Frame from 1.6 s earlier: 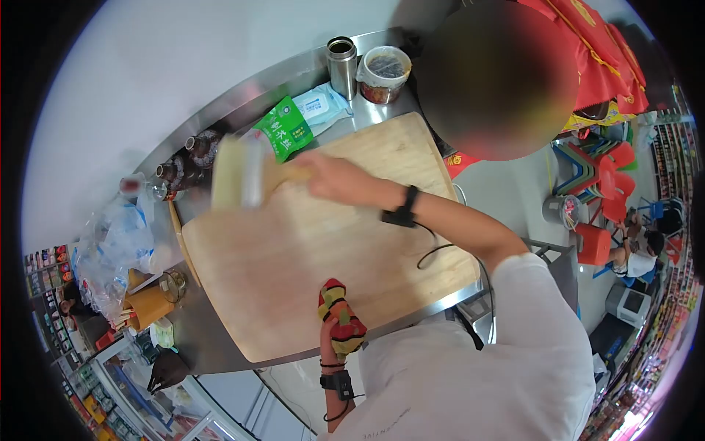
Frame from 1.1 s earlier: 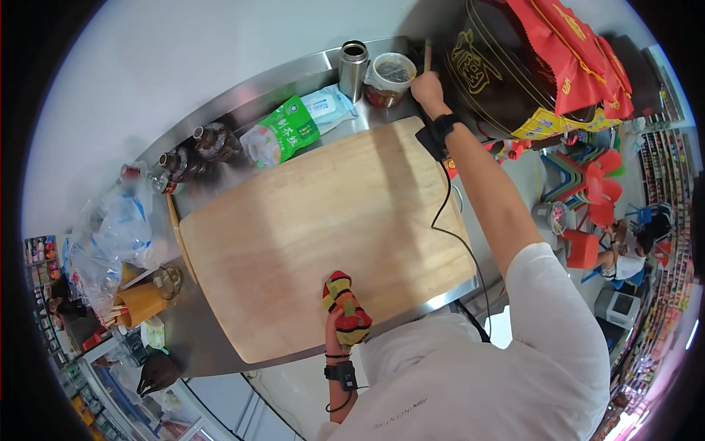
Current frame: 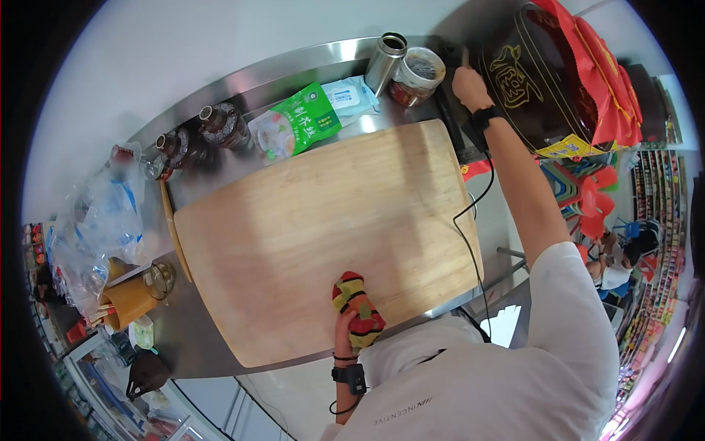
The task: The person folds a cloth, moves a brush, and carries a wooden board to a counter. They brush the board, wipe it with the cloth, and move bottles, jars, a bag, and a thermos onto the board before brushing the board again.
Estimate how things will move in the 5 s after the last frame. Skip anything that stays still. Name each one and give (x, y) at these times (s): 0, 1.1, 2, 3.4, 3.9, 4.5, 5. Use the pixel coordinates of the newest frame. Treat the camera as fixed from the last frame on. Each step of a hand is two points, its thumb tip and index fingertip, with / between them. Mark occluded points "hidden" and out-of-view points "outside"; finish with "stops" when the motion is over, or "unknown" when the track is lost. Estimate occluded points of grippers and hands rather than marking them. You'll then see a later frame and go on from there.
wide wooden-handled brush: (465, 60) (465, 43) (384, 258) (170, 330) (172, 327) (176, 328) (182, 333)
red, green and black striped cloth: (358, 309) (358, 311) (304, 338) (220, 318) stops
clear bottle with red cap: (143, 163) (143, 163) (143, 163) (143, 163) (138, 167) (135, 171) (140, 187)
left hand: (350, 312)/(354, 302) (352, 317)/(354, 305) (310, 345)/(296, 332) (191, 354)/(196, 349) (189, 352)/(195, 347) (194, 354)/(199, 348) (200, 361)/(206, 354)
right hand: (460, 78)/(463, 79) (460, 66)/(466, 64) (424, 280)/(415, 266) (137, 175)/(135, 139) (130, 173)/(132, 151) (126, 182)/(132, 157) (133, 201)/(134, 176)

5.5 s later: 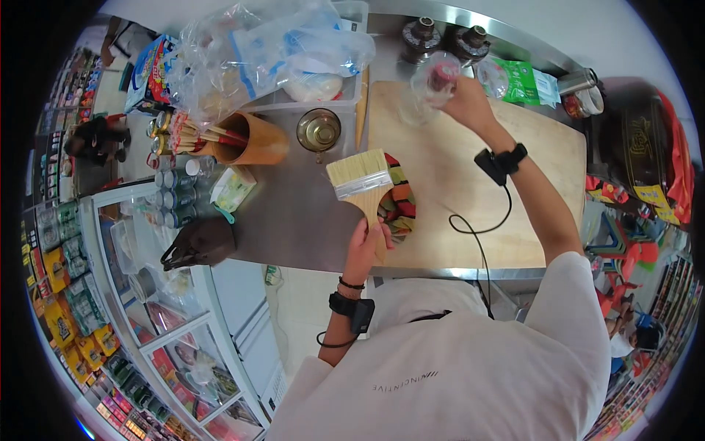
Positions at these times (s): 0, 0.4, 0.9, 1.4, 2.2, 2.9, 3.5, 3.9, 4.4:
wide wooden-handled brush: (363, 190) (403, 171) (421, 170) (379, 163) (377, 173) (381, 172) (378, 165) (380, 172) (435, 206)
clear bottle with red cap: (430, 88) (458, 149) (460, 160) stops
dark brown ceramic bottle: (421, 37) (421, 37) (421, 37) (419, 33) (509, 139) (487, 171) stops
dark brown ceramic bottle: (470, 43) (470, 43) (470, 43) (470, 43) (470, 43) (470, 43) (485, 48) (554, 159) (537, 193)
left hand: (378, 224)/(384, 221) (419, 207)/(426, 201) (441, 201)/(445, 191) (399, 194)/(407, 188) (395, 203)/(402, 199) (396, 203)/(404, 199) (393, 196)/(399, 193) (397, 208)/(401, 201) (462, 244)/(461, 227)
right hand: (425, 101)/(431, 79) (454, 162)/(458, 139) (476, 182)/(475, 140) (414, 49)/(437, 14) (504, 161)/(524, 112) (511, 167)/(511, 114) (481, 61)/(498, 37) (550, 177)/(570, 141) (546, 218)/(563, 183)

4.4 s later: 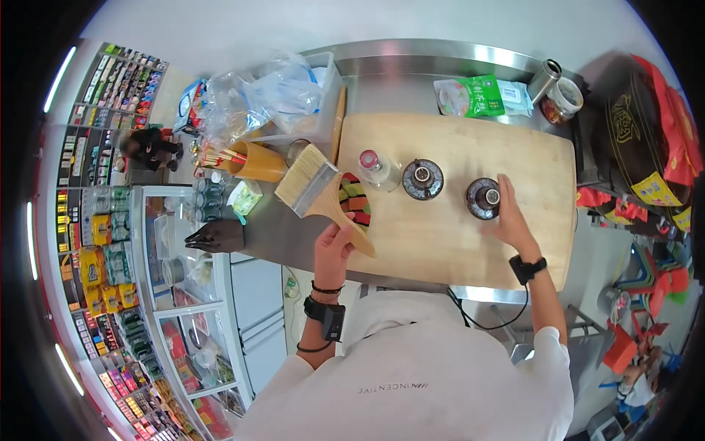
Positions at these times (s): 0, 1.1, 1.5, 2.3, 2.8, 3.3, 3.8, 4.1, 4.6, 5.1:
wide wooden-handled brush: (318, 194) (346, 52) (426, 49) (501, 67) (501, 63) (473, 108) (431, 184) (436, 203) (441, 202) (447, 203)
steel thermos: (543, 80) (543, 80) (543, 80) (543, 80) (543, 80) (543, 80) (543, 80) (543, 79) (554, 74) (534, 163)
left hand: (345, 226)/(352, 215) (297, 209)/(308, 202) (305, 204)/(316, 199) (333, 207)/(345, 203) (345, 210)/(356, 206) (373, 227)/(390, 232) (444, 208)/(457, 216) (452, 221)/(461, 229) (457, 222)/(466, 229) unknown
right hand: (491, 223)/(501, 181) (362, 55)/(370, 55) (443, 57)/(451, 59) (503, 79)/(510, 86) (510, 79)/(511, 88) (490, 154)/(485, 156) (547, 114)/(556, 108) (544, 75)/(557, 60) (559, 72)/(568, 59) (547, 170)/(552, 131)

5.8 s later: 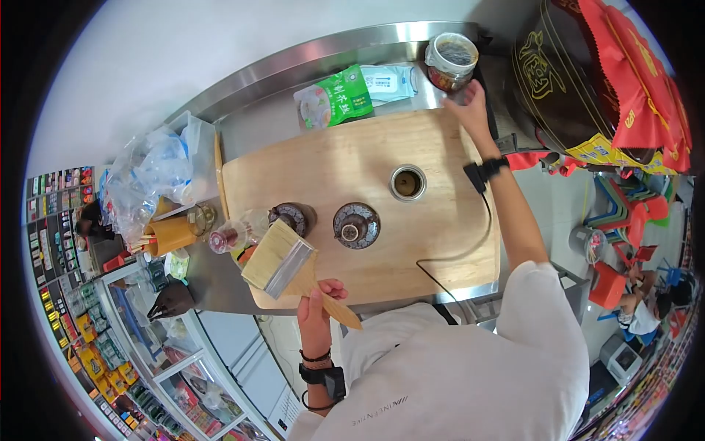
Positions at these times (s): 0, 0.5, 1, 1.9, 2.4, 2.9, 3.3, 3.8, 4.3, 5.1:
wide wooden-handled brush: (292, 271) (298, 260) (298, 256) (199, 235) (193, 114) (308, 48) (312, 41) (387, 31) (467, 28) (473, 33)
plastic jar with white rim: (451, 62) (450, 59) (438, 75) (434, 79) stops
left hand: (313, 290)/(329, 289) (317, 280)/(333, 281) (319, 277)/(335, 277) (243, 295)/(253, 272) (241, 317)/(246, 300) (257, 305)/(266, 290) (282, 306)/(293, 292) (322, 305)/(335, 290) (321, 309)/(334, 295) (316, 306)/(328, 292)
right hand: (440, 103)/(470, 80) (436, 76)/(456, 59) (426, 95)/(454, 72) (234, 221)/(247, 216) (209, 112)/(216, 110) (319, 44)/(335, 38) (344, 31)/(342, 34) (428, 28)/(435, 23) (488, 39)/(492, 39) (492, 46)/(497, 48)

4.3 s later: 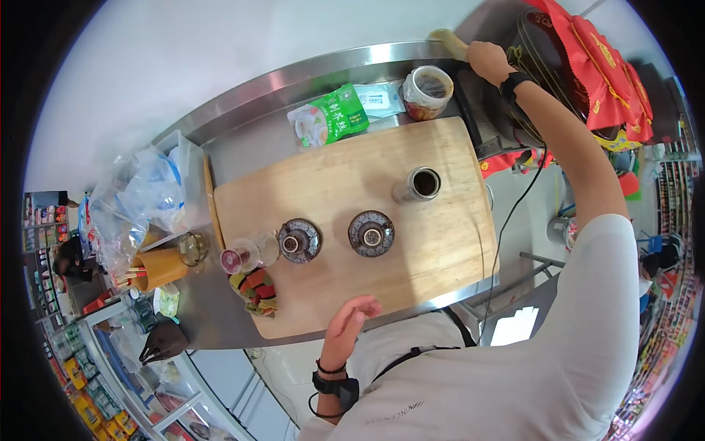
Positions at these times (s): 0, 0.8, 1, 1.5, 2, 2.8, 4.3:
wide wooden-handled brush: (455, 46) (458, 50) (466, 41) (426, 47) (370, 56) (201, 122) (166, 162)
left hand: (361, 315)/(372, 299) (353, 314)/(363, 298) (352, 316)/(362, 299) (340, 321)/(350, 304) (328, 334)/(336, 317) (224, 355)/(229, 342) unknown
right hand: (474, 55)/(476, 55) (476, 61)/(479, 62) (469, 54)/(472, 57) (434, 51)/(440, 51) (383, 69)/(388, 69) (230, 125)/(237, 123) (191, 147)/(195, 145)

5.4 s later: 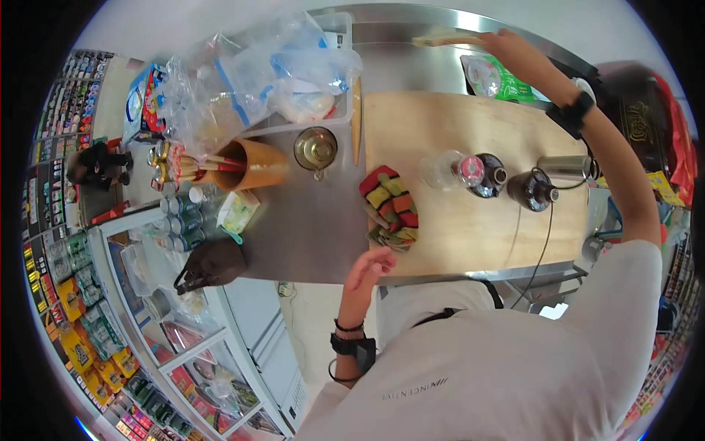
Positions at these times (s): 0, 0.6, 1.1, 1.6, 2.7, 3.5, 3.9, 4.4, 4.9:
wide wooden-handled brush: (449, 40) (381, 254) (346, 204) (317, 234) (316, 227) stops
clear bottle with red cap: (452, 170) (452, 170) (452, 170) (452, 170) (451, 173) (410, 63) (388, 30) (378, 24) (364, 25)
left hand: (379, 266)/(389, 251) (424, 279)/(445, 249) (386, 221)/(405, 212) (343, 245)/(348, 253) (448, 199)/(429, 155) (425, 94)/(397, 60) (404, 87)/(380, 64) (388, 154)/(387, 141) (376, 186)/(378, 175)
right hand: (490, 45)/(481, 37) (460, 300)/(442, 287) (599, 146)/(593, 111) unknown

